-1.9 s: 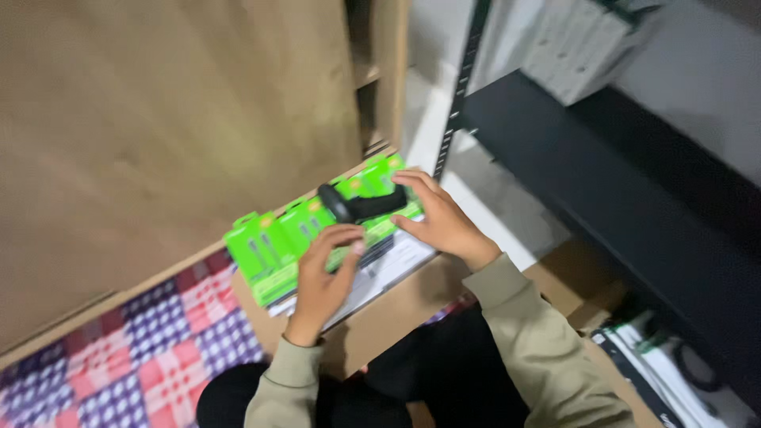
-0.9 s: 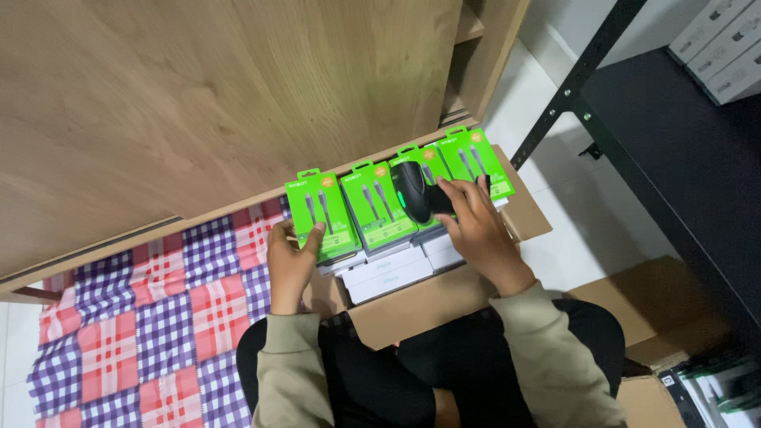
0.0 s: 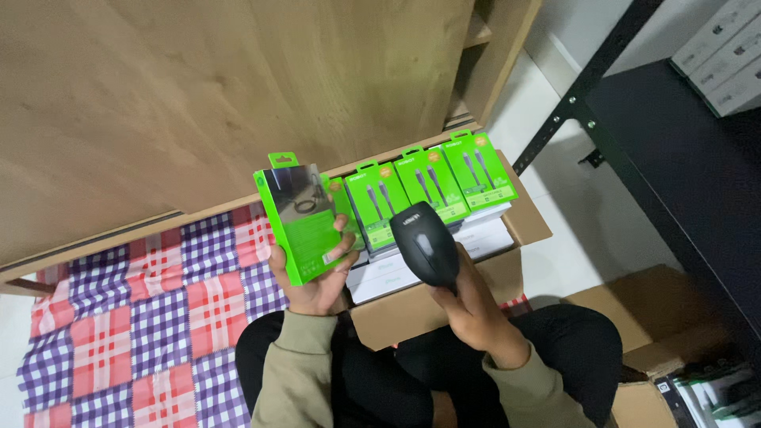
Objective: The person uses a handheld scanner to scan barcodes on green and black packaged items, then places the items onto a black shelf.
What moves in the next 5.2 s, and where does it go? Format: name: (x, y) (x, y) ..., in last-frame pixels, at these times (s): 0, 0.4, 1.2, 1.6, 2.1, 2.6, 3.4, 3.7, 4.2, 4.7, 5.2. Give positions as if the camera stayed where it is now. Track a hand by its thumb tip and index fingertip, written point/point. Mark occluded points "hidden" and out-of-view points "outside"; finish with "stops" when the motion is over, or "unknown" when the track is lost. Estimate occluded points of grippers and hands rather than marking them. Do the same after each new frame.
black handheld barcode scanner: (428, 250) (437, 262) (445, 303) (451, 314) (452, 314) (436, 237) (409, 193) stops
green cable package: (301, 222) (310, 218) (301, 213) (291, 214) (293, 215) (301, 214) (319, 229) (326, 227) (332, 232) (372, 230) (454, 258)
left hand: (264, 247)/(321, 208) (286, 237)/(330, 202) (262, 236)/(323, 184) (252, 235)/(310, 182) (254, 234)/(310, 181) (270, 222)/(304, 189) (293, 235)/(337, 197) (303, 235)/(344, 198) (333, 239)/(334, 193) (363, 251)/(331, 211) (444, 281)/(420, 245)
right hand: (437, 281)/(427, 244) (431, 292)/(429, 256) (441, 334)/(450, 326) (447, 345)/(453, 341) (450, 347)/(450, 328) (451, 273)/(449, 242) (427, 207)/(413, 178) (426, 209)/(409, 172) (439, 224)/(422, 176) (443, 268)/(443, 234) (430, 306)/(477, 246)

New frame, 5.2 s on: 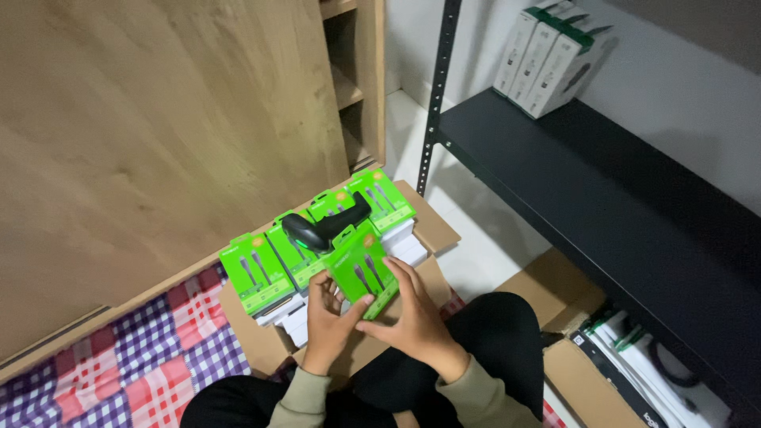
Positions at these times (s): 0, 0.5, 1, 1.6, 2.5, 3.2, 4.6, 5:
green cable package: (363, 272) (385, 245) (454, 156) (492, 83) (493, 62) (498, 65) stops
left hand: (370, 299)/(343, 273) (379, 283)/(362, 257) (442, 196)/(423, 165) (477, 115)/(470, 95) (479, 99)/(469, 75) (476, 98)/(472, 74) (485, 109)/(466, 90) (433, 168)/(416, 149)
right hand: (361, 324)/(386, 260) (381, 288)/(404, 232) (436, 206)/(480, 149) (474, 116)/(502, 91) (480, 96)/(498, 87) (474, 101)/(501, 89) (480, 114)/(512, 95) (464, 142)/(501, 125)

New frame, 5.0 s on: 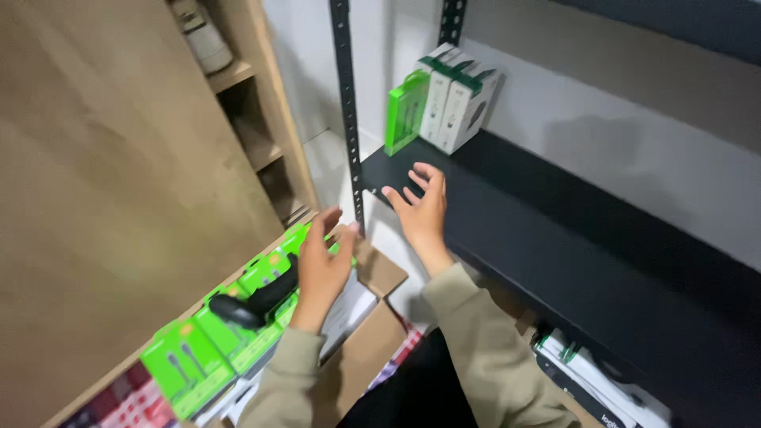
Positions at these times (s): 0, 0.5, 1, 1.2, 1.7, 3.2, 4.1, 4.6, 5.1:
black handheld barcode scanner: (259, 303) (259, 303) (264, 302) (260, 305) (276, 319) (303, 371) (315, 403) (323, 406) (284, 337)
green cable package: (187, 367) (187, 367) (202, 357) (200, 359) (150, 365) (158, 364) (137, 373) (133, 375) (149, 372)
left hand: (356, 227)/(337, 208) (184, 364)/(176, 358) (200, 367)/(162, 377) (196, 369)/(174, 377) (145, 382)/(108, 388) (122, 402)/(155, 346) (76, 419)/(138, 337) (70, 423)/(134, 340) (84, 416)/(160, 336)
right hand: (385, 191)/(417, 169) (292, 309)/(270, 281) (292, 300)/(261, 283) (292, 306)/(258, 289) (298, 339)/(281, 313) (304, 405)/(295, 369) outside/(319, 406) outside/(331, 418) (315, 360)/(302, 339)

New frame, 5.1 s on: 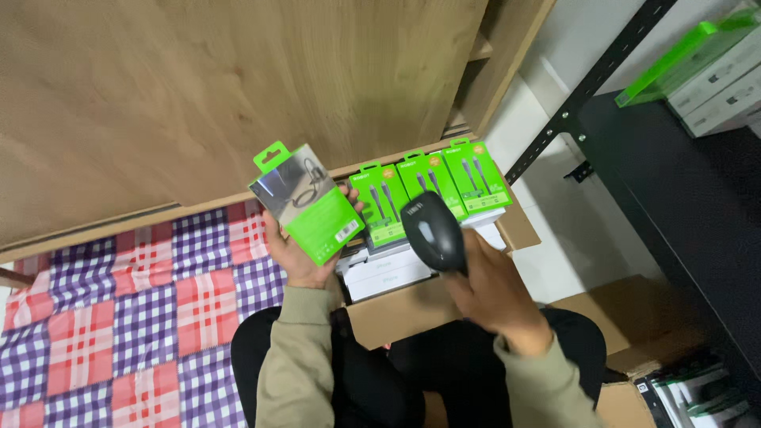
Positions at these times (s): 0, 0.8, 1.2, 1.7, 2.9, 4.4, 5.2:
black handheld barcode scanner: (435, 237) (393, 201) (407, 193) stops
green cable package: (678, 64) (678, 64) (678, 64) (678, 64) (678, 64) (658, 57) (637, 118)
green cable package: (307, 204) (320, 211) (336, 203) (374, 212) (698, 109) (673, 86) (660, 108)
left hand: (262, 212)/(328, 179) (305, 203)/(329, 178) (329, 218)/(323, 182) (375, 235)/(350, 198) (659, 94)/(681, 49) (672, 94)/(633, 63) (662, 117)/(622, 108)
right hand: (455, 272)/(450, 247) (416, 215)/(394, 183) (432, 222)/(405, 171) (471, 259)/(470, 223) (632, 142)/(710, 127) (631, 123)/(706, 101) (632, 151)/(703, 125)

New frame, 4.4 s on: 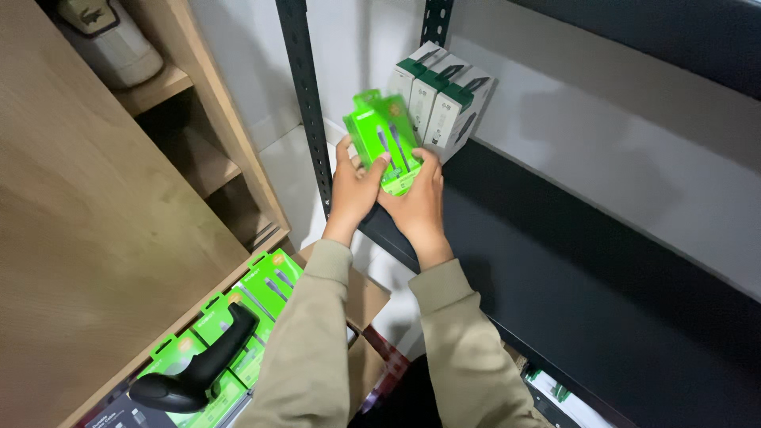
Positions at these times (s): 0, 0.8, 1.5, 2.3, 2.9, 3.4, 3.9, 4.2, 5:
black handheld barcode scanner: (200, 369) (200, 369) (200, 369) (200, 369) (205, 367) (228, 369) (249, 395) (256, 416) outside
green cable package: (367, 126) (385, 176) (391, 174) (398, 170) stops
green cable package: (390, 145) (394, 163) (399, 161) stops
green cable package: (184, 379) (184, 379) (184, 379) (184, 379) (184, 379) (180, 391) (151, 403) outside outside
left hand: (390, 155)/(356, 135) (397, 173)/(371, 172) (397, 165)/(369, 164) (272, 350)/(266, 312) (151, 413)/(140, 405) (198, 394)/(147, 391) (153, 416)/(112, 404) outside/(102, 411) outside/(84, 398)
right hand: (379, 187)/(416, 150) (396, 205)/(429, 166) (399, 198)/(435, 174) (304, 300)/(308, 283) (244, 353)/(203, 340) (268, 379)/(236, 347) outside/(249, 390) outside/(249, 412) outside

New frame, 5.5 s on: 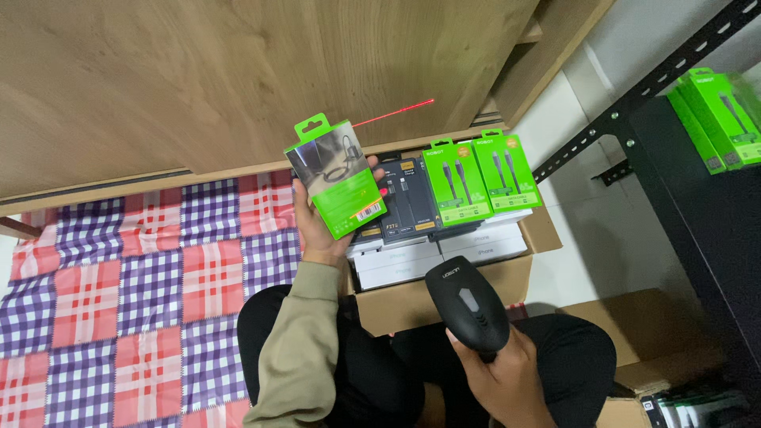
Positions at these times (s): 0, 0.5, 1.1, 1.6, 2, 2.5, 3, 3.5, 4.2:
black handheld barcode scanner: (470, 309) (471, 314) (475, 303) (473, 187) (458, 183) (466, 180) stops
green cable package: (337, 180) (335, 180) (341, 182) (335, 197) (335, 198) (356, 199) (435, 207) (636, 196) outside
left hand: (296, 182)/(350, 149) (295, 183)/(351, 150) (299, 184)/(355, 151) (293, 190)/(369, 171) (304, 183)/(368, 173) (349, 192)/(362, 171) (430, 228)/(405, 184) (589, 229)/(547, 152) (741, 130)/(755, 56)
right hand: (454, 338)/(469, 337) (456, 341)/(463, 328) (458, 329)/(470, 301) (490, 211)/(484, 172) (474, 200)/(462, 168) (497, 205)/(484, 152) (435, 290)/(491, 229) (603, 269)/(692, 230) (741, 163)/outside

